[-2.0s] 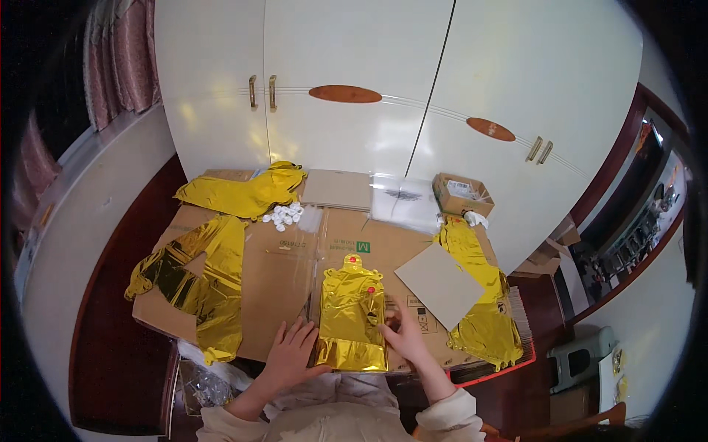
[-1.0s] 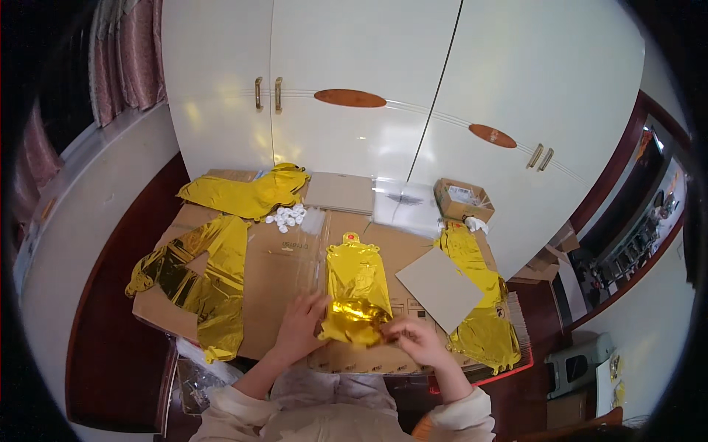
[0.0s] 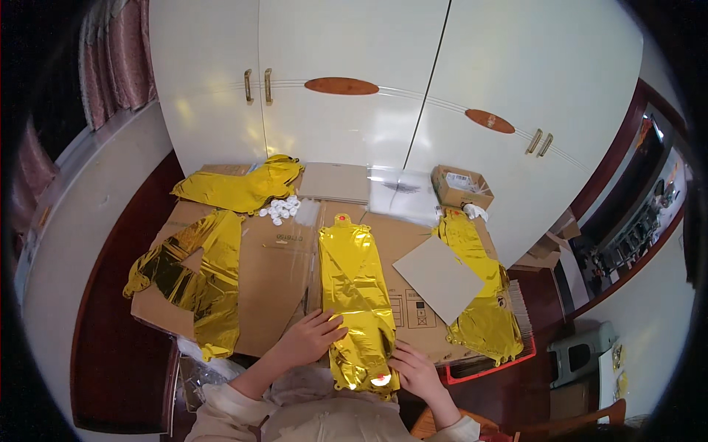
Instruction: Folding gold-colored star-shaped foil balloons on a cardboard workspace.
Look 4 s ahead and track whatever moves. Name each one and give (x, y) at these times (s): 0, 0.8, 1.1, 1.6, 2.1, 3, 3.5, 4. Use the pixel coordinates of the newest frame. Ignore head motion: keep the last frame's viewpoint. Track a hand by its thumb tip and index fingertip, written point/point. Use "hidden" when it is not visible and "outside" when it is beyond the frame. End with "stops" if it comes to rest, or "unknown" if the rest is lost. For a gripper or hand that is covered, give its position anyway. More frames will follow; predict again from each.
folded gold foil balloon: (357, 306) (358, 306) (357, 305) (357, 306) (359, 305) (369, 324) stops
FALL printed packaging card: (438, 278) (438, 278) (438, 278) (438, 278) (438, 278) (438, 271) (372, 274) (348, 274)
left hand: (332, 340)/(344, 329) (330, 343)/(343, 329) (330, 343)/(343, 329) (328, 344)/(343, 330) (326, 344)/(344, 330) (319, 339)/(338, 324) (334, 292)/(330, 264) (322, 275)/(311, 252)
right hand: (398, 368)/(390, 361) (398, 367)/(391, 361) (398, 368)/(390, 362) (401, 368)/(392, 361) (402, 367)/(392, 360) (431, 305)/(434, 291) (424, 270)/(417, 255) (386, 272)/(391, 246)

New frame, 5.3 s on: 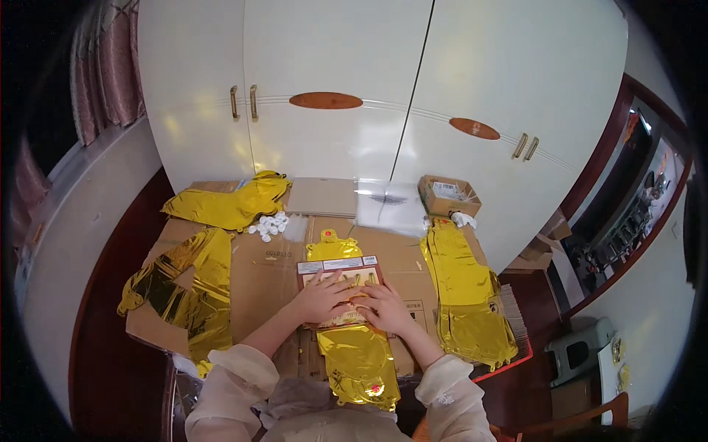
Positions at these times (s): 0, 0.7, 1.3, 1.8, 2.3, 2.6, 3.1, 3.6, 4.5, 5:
folded gold foil balloon: (354, 338) (350, 329) (339, 283) (343, 284) (342, 283) (342, 284) (339, 282) (339, 287) (337, 304) (329, 296)
FALL printed packaging card: (342, 290) (346, 291) (304, 273) (306, 269) (307, 286) (307, 286) (307, 286) (310, 289) (310, 306) (310, 305)
left hand: (349, 309)/(358, 289) (350, 313)/(361, 297) (337, 312)/(345, 294) (324, 306)/(331, 290) (369, 369)/(369, 337) (364, 363)/(361, 327) (366, 365)/(363, 323) (363, 368)/(362, 327) (368, 384)/(360, 339) (368, 385)/(358, 337)
right hand: (361, 310)/(356, 300) (390, 379)/(379, 370) (363, 277)/(362, 278) (357, 277)/(359, 268) (359, 279)/(361, 268) (357, 276)/(361, 262) (357, 274)/(366, 262) (358, 272)/(370, 262) (374, 301)/(375, 276) (363, 359)/(368, 331)

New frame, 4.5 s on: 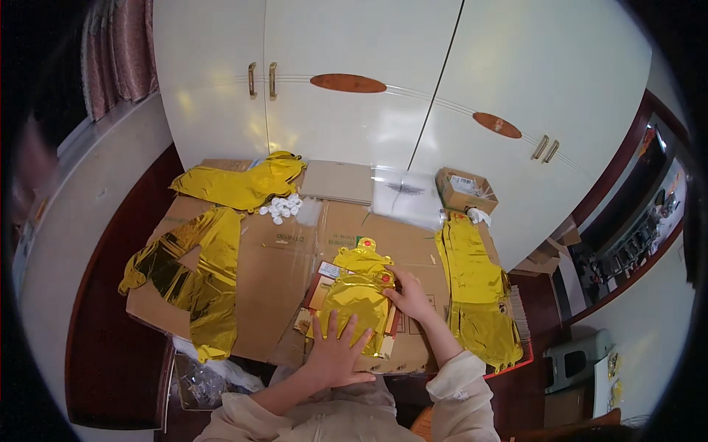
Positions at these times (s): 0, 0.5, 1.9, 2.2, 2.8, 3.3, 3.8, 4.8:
FALL printed packaging card: (320, 294) (320, 293) (319, 293) (319, 293) (319, 293) (319, 293) (318, 290) (450, 290)
left hand: (373, 377)/(369, 331) (373, 378)/(367, 329) (368, 386)/(369, 336) (366, 377)/(361, 331) (356, 358)/(348, 322) (373, 389)/(377, 351) (360, 368)/(353, 324) (358, 369)/(351, 324)
right hand: (384, 293)/(388, 266) (369, 352)/(378, 323) (374, 338)/(380, 302) (374, 338)/(376, 293) (380, 316)/(402, 278) (386, 302)/(401, 276) (381, 298)/(397, 275) (494, 285)/(492, 287)

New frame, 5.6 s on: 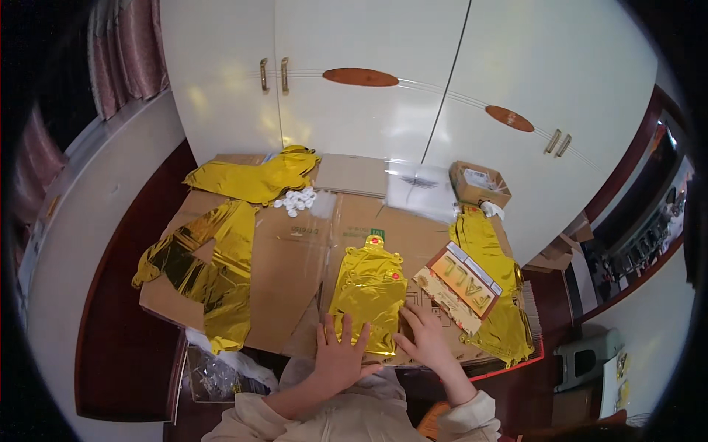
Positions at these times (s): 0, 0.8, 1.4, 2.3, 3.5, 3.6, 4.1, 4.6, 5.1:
folded gold foil balloon: (368, 296) (366, 292) (370, 260) (372, 300) (377, 280) stops
left hand: (379, 368)/(366, 325) (365, 382)/(364, 351) (351, 310)/(332, 282) (349, 329)/(360, 316) (346, 296)/(353, 290) (344, 295)/(350, 288) (359, 303)/(365, 283) unknown
right hand: (399, 335)/(406, 307) (386, 322)/(395, 286) (403, 290)/(403, 275) (405, 341)/(407, 322) (408, 312)/(403, 305) (406, 307)/(401, 302) (413, 351)/(419, 329) (401, 368)/(406, 347) (404, 366)/(409, 344)

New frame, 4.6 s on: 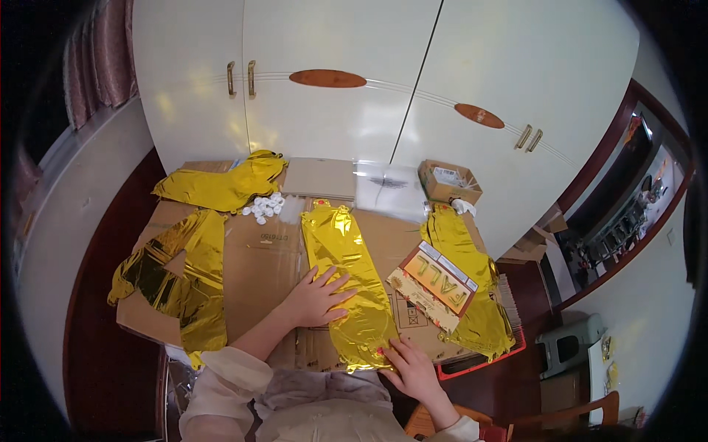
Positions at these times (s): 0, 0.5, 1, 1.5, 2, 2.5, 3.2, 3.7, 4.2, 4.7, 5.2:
folded gold foil balloon: (348, 285) (347, 284) (347, 285) (343, 285) (341, 285) (341, 285) (324, 286) (305, 288) stops
right hand: (383, 371)/(386, 349) (386, 368)/(389, 346) (390, 364)/(391, 340) (392, 364)/(391, 340) (390, 366)/(390, 342) (392, 365)/(390, 341) (340, 347)/(349, 343) (346, 341)/(347, 341) (343, 345)/(344, 342) stops

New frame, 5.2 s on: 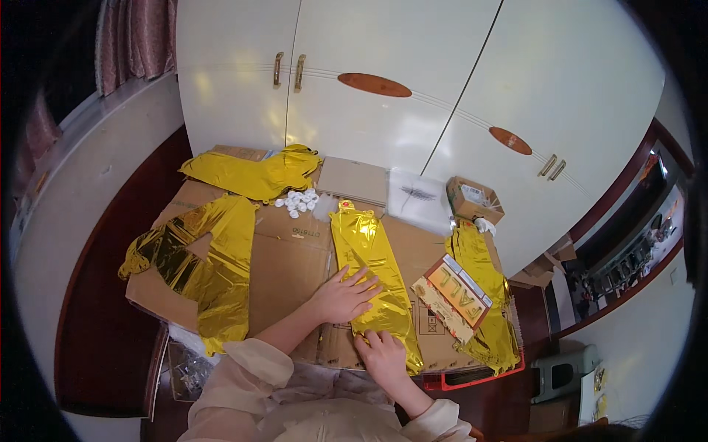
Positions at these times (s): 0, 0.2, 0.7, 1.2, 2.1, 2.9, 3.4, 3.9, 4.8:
folded gold foil balloon: (375, 285) (376, 286) (385, 293) (396, 290) (420, 310) stops
FALL printed packaging card: (451, 297) (451, 297) (451, 297) (451, 297) (447, 294) (456, 253) (401, 250) (348, 264) (363, 278)
left hand: (369, 307)/(378, 287) (369, 307)/(379, 287) (371, 312)/(382, 293) (368, 310)/(373, 282) (367, 311)/(379, 285) (398, 275)/(387, 224) (356, 253)/(358, 251) (311, 270)/(306, 268) (344, 319)/(355, 311)
right hand: (363, 349)/(361, 342) (364, 349)/(361, 342) (364, 349)/(365, 346) (362, 353)/(371, 342) (453, 310)/(476, 277) (478, 229)/(479, 225) (434, 219)/(429, 207) (386, 305)/(371, 296) (399, 326)/(384, 310)

